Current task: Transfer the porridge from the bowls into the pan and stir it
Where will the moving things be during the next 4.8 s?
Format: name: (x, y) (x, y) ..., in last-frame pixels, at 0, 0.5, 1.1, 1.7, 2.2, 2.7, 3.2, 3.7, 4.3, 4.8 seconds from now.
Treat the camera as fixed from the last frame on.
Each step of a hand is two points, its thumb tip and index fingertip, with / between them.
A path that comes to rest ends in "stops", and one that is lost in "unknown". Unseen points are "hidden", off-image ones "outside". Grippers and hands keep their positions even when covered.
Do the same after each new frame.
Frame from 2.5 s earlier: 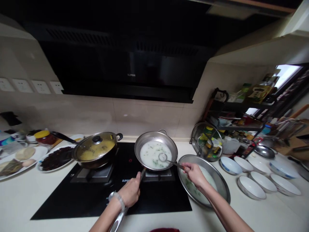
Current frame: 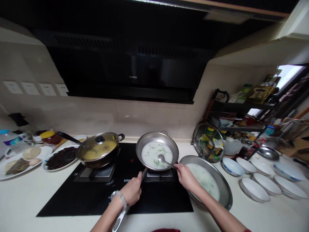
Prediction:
metal ladle with dark handle: (168, 164) (170, 162) (171, 163) (190, 164) (215, 189) (200, 167) (170, 164) (171, 163) (174, 163) (180, 163)
right hand: (178, 169)/(172, 166) (182, 167)/(178, 163) (185, 168)/(181, 164) (206, 173)/(204, 168) (232, 202)/(223, 195) (215, 180)/(210, 173) (182, 169)/(175, 165) (185, 168)/(181, 164) (187, 168)/(184, 164) (194, 169)/(191, 164)

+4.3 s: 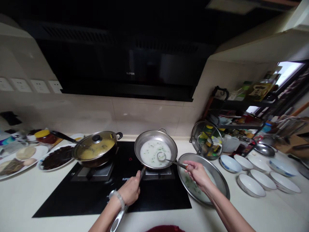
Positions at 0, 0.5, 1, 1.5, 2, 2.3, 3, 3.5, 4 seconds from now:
metal ladle with dark handle: (172, 162) (179, 161) (208, 175) (213, 179) (176, 160) (167, 158) (168, 160) (170, 159) (174, 159)
right hand: (186, 166)/(183, 162) (193, 167)/(190, 163) (224, 185)/(220, 180) (226, 194)/(221, 186) (189, 167)/(184, 162) (176, 164)/(169, 160) (180, 164)/(177, 160) (182, 164)/(179, 160) (187, 165)/(185, 160)

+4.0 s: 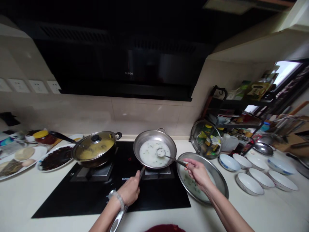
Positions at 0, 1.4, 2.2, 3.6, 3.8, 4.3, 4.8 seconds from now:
metal ladle with dark handle: (173, 159) (184, 159) (170, 157) (193, 162) (204, 170) (211, 177) (184, 159)
right hand: (186, 164)/(184, 160) (197, 167)/(193, 162) (182, 161)/(179, 157) (208, 170)/(207, 164) (220, 179)/(218, 173) (225, 191)/(220, 184) (196, 166)/(193, 161)

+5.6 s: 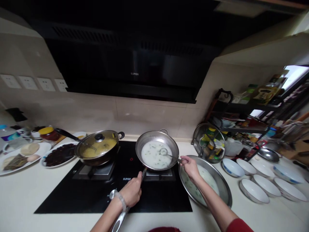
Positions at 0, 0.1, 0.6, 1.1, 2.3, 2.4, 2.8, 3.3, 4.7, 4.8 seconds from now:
metal ladle with dark handle: (172, 157) (173, 157) (174, 159) (178, 161) (215, 181) (213, 177) (186, 162) (169, 159) (174, 161) (174, 161)
right hand: (182, 161)/(179, 157) (183, 161)/(181, 158) (185, 163)/(184, 159) (191, 166)/(190, 161) (231, 196)/(228, 189) (231, 192)/(229, 185) (199, 170)/(197, 164) (180, 164)/(176, 160) (186, 166)/(182, 162) (185, 166)/(181, 162)

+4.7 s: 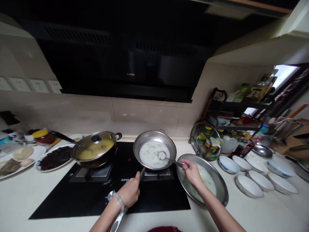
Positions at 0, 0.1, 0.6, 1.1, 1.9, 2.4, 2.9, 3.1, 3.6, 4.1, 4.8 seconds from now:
metal ladle with dark handle: (172, 160) (171, 160) (170, 160) (181, 162) (199, 166) (212, 179) (185, 163) (174, 157) (169, 156) (172, 158) (171, 159)

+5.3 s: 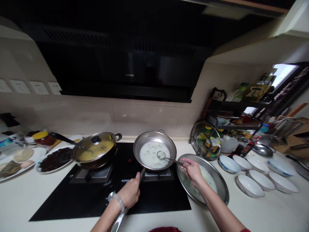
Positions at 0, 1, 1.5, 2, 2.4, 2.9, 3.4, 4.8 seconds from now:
metal ladle with dark handle: (171, 160) (205, 174) (209, 176) (178, 161) (167, 160) (170, 159) (171, 160) (209, 179)
right hand: (183, 163)/(181, 159) (220, 183)/(219, 178) (224, 188)/(222, 183) (191, 165)/(188, 161) (178, 162)/(173, 158) (182, 163)/(180, 159) (182, 163)/(181, 159) (223, 189)/(219, 183)

